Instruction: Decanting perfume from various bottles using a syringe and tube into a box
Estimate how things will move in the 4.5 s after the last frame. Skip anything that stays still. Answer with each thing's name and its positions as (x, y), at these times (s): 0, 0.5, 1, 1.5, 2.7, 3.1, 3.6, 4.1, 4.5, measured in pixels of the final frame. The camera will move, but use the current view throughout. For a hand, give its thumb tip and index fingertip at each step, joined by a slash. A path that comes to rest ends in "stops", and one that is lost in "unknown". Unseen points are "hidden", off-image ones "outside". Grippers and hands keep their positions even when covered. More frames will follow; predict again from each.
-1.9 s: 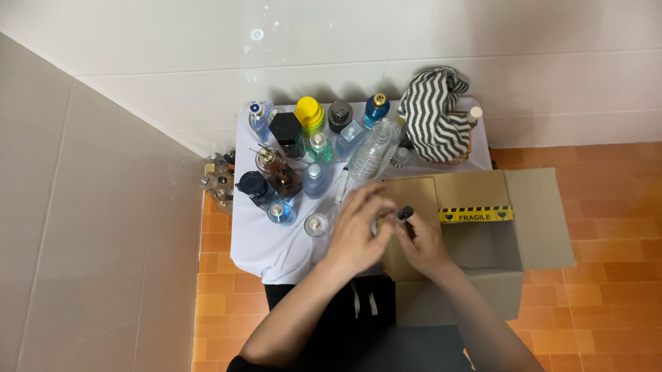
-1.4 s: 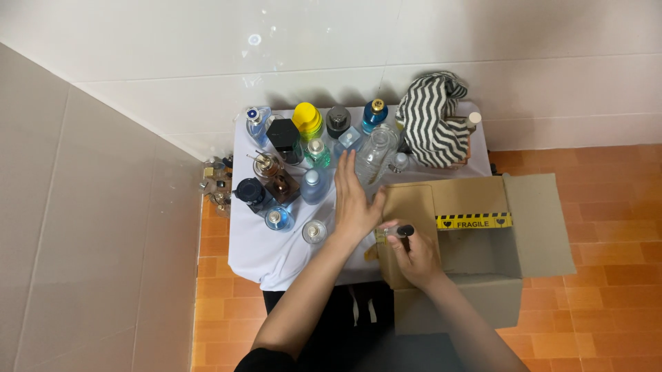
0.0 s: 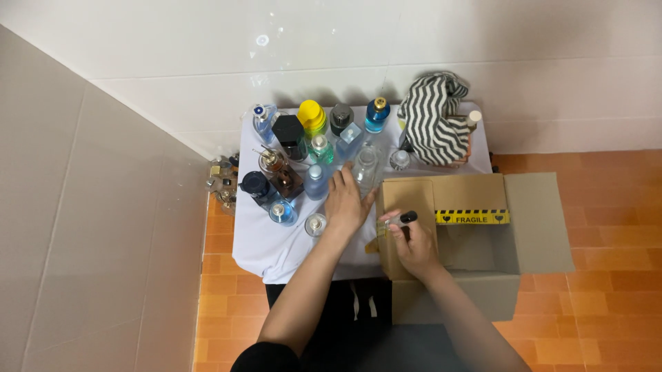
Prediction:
clear ribbed plastic bottle: (366, 168) (361, 195) (362, 204) (361, 205) (355, 202) (356, 191) stops
small clear glass vial: (391, 222) (390, 224) (390, 220) (390, 220) (412, 230) (397, 239) (388, 230) (383, 232) (393, 221)
black vial cap: (409, 217) (408, 216) (407, 215) (407, 216) (402, 221) (386, 234) (377, 222) (341, 201) (343, 209)
black spray head with dip tube: hidden hidden hidden hidden hidden hidden hidden (371, 223) (384, 212)
left hand: (375, 192)/(350, 165) (376, 218)/(344, 174) (379, 229)/(347, 181) (378, 230)/(348, 182) (367, 233)/(348, 188) (375, 235)/(386, 199) (381, 228)/(383, 216) (344, 204)/(352, 199) (354, 216)/(358, 219)
right hand: (393, 223)/(390, 213) (391, 223)/(389, 214) (389, 221)/(388, 213) (389, 220)/(388, 213) (402, 228)/(400, 236) (392, 233)/(393, 248) (386, 231)/(387, 247) (375, 220)/(374, 241) (388, 214)/(382, 234)

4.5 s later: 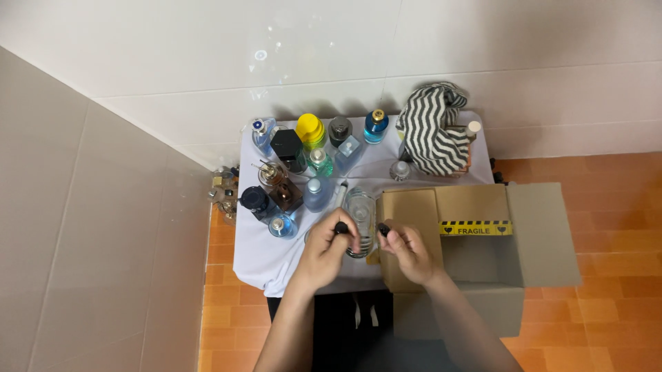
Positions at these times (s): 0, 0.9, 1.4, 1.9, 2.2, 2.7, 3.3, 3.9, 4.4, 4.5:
small clear glass vial: (393, 238) (390, 247) (388, 253) (384, 244) (385, 236) (384, 232) (386, 233) (384, 234) (383, 231) (382, 229)
black vial cap: (341, 228) (355, 260) (350, 251) (351, 242) (348, 238) (344, 237) (350, 237) (340, 227) stops
black spray head with dip tube: (384, 228) (375, 257) (373, 245) (369, 236) (365, 229) (364, 223) (362, 225) (357, 223) (348, 219) (343, 216)
left hand: (352, 235)/(356, 239) (388, 266)/(395, 253) (387, 249)/(385, 244) (385, 243)/(383, 219) (382, 232)/(381, 220) (370, 225)/(375, 205) (376, 234)/(378, 214) (374, 228)/(358, 226) (364, 219)/(361, 215) (357, 215)/(354, 214)
right hand: (387, 231)/(382, 251) (384, 259)/(384, 274) (369, 245)/(371, 248) (380, 241)/(366, 228) (379, 229)/(365, 224) (376, 227)/(367, 223) (372, 234)/(373, 222) stops

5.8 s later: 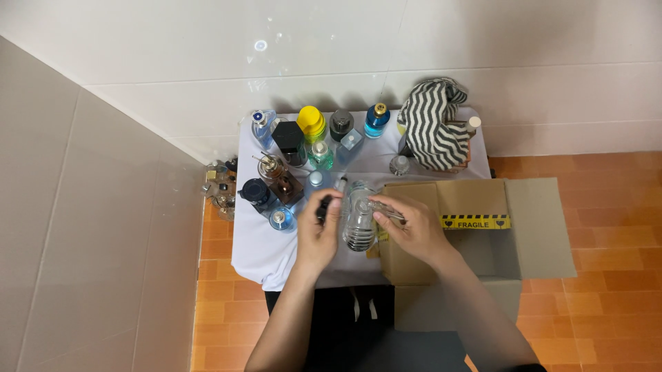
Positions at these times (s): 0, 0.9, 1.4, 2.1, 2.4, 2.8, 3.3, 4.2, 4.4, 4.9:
small clear glass vial: (388, 212) (398, 200) (391, 200) (374, 196) (379, 195) (376, 196) (381, 196) (381, 191) stops
black vial cap: (321, 214) (344, 216) (339, 217) (335, 219) (339, 220) (339, 222) (342, 227) stops
black spray head with dip tube: (327, 202) (353, 207) (344, 208) (339, 209) (343, 210) (343, 212) (347, 218) stops
left hand: (338, 202)/(342, 195) (361, 208)/(365, 200) (355, 204)/(358, 195) (351, 204)/(355, 194) (353, 206)/(358, 196) (355, 206)/(359, 197) (359, 217)/(359, 200) stops
right hand: (376, 217)/(372, 203) (384, 208)/(398, 178) (378, 205)/(373, 184) (365, 202)/(361, 177) (369, 200)/(364, 176) (365, 201)/(361, 182) (369, 201)/(367, 184) (368, 196)/(368, 182) stops

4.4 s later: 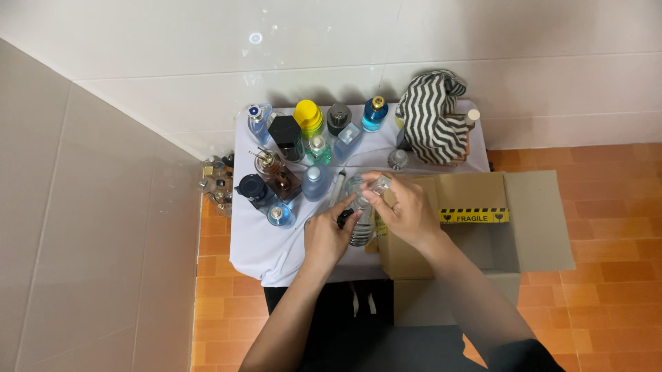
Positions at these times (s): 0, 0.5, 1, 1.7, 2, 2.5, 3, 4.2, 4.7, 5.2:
small clear glass vial: (378, 187) (382, 187) (392, 186) (398, 184) (402, 186) (392, 205) (387, 214) (400, 193) stops
black vial cap: (341, 222) (341, 221) (340, 223) (342, 224) (335, 217) (324, 224) (320, 233) (333, 215) (340, 209) (345, 212)
black spray head with dip tube: (348, 214) (348, 213) (347, 214) (348, 215) (339, 207) (332, 209) (330, 217) (345, 198) (352, 194) (356, 196)
left hand: (359, 213)/(356, 194) (360, 214)/(356, 194) (359, 214)/(356, 194) (359, 217)/(354, 195) (348, 208)/(340, 200) (338, 207)/(343, 206) (337, 218)/(343, 211) (349, 200)/(353, 187) (359, 197)/(361, 185) (365, 198)/(367, 186)
right hand: (367, 193)/(364, 179) (369, 192)/(368, 178) (381, 188)/(379, 176) (407, 171)/(395, 166) (410, 173)/(398, 171) (401, 191)/(391, 193) (397, 202)/(390, 203) (413, 184)/(403, 186) stops

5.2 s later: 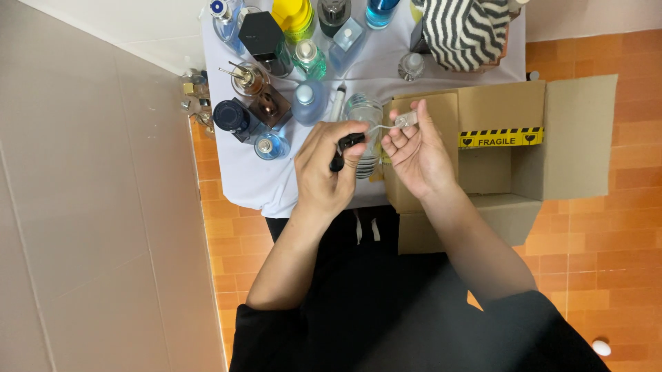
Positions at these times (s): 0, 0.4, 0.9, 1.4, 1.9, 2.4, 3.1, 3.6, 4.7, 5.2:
small clear glass vial: (405, 120) (401, 127) (405, 124) (413, 116) (414, 115) (404, 116) (370, 121) (373, 124) (379, 124) (382, 124)
black vial cap: (337, 162) (355, 166) (351, 164) (328, 156) (293, 155) (282, 156) (298, 157) (304, 164) (295, 173) (294, 174)
black spray head with dip tube: (352, 139) (371, 147) (363, 146) (338, 138) (299, 137) (288, 138) (305, 138) (312, 145) (303, 154) (299, 156)
left hand: (364, 143)/(367, 124) (384, 147)/(389, 131) (373, 147)/(383, 130) (344, 138)/(350, 124) (306, 134)/(311, 123) (290, 135)/(296, 125) (309, 136)/(315, 123) (317, 143)/(322, 130) (308, 151)/(313, 136) (302, 155)/(309, 140)
right hand: (425, 104)/(411, 104) (420, 109)/(407, 109) (397, 125)/(413, 104) (399, 121)/(428, 95) (391, 121)/(427, 89) (376, 130)/(416, 90) (367, 137)/(385, 73) (366, 140)/(377, 81) (371, 136)/(388, 86) (371, 135)/(395, 92)

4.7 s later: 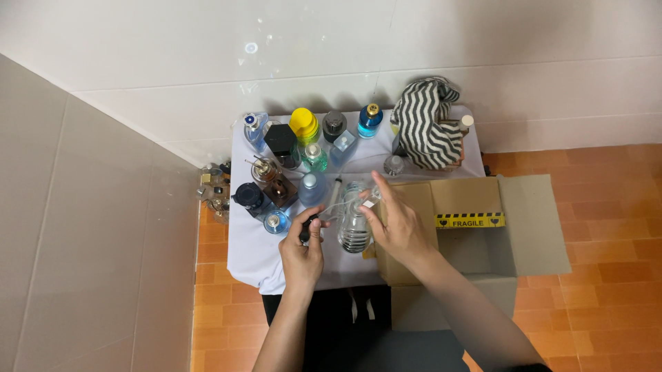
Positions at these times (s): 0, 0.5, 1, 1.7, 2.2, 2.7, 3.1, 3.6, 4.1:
small clear glass vial: (370, 199) (373, 200) (375, 197) (375, 201) (386, 193) (397, 191) (404, 184) (391, 185) (376, 206)
black vial cap: (304, 236) (303, 237) (303, 238) (304, 238) (306, 236) (305, 232) (308, 227) (324, 219) (348, 224)
black spray head with dip tube: (311, 221) (308, 222) (307, 225) (308, 225) (310, 223) (310, 217) (313, 214) (332, 203) (351, 211)
left hand: (315, 219)/(320, 207) (311, 222)/(316, 210) (308, 220)/(318, 213) (310, 221)/(319, 215) (313, 218)/(323, 213) (314, 214)/(321, 207) (315, 210)/(323, 202) (334, 201)/(340, 193) (359, 203)/(367, 194)
right hand: (365, 209)/(376, 173) (365, 209)/(381, 177) (365, 206)/(384, 174) (362, 209)/(378, 176) (374, 203)/(402, 167) (376, 201)/(404, 176) (403, 177)/(411, 175) (411, 180)/(390, 184) (398, 201)/(375, 198)

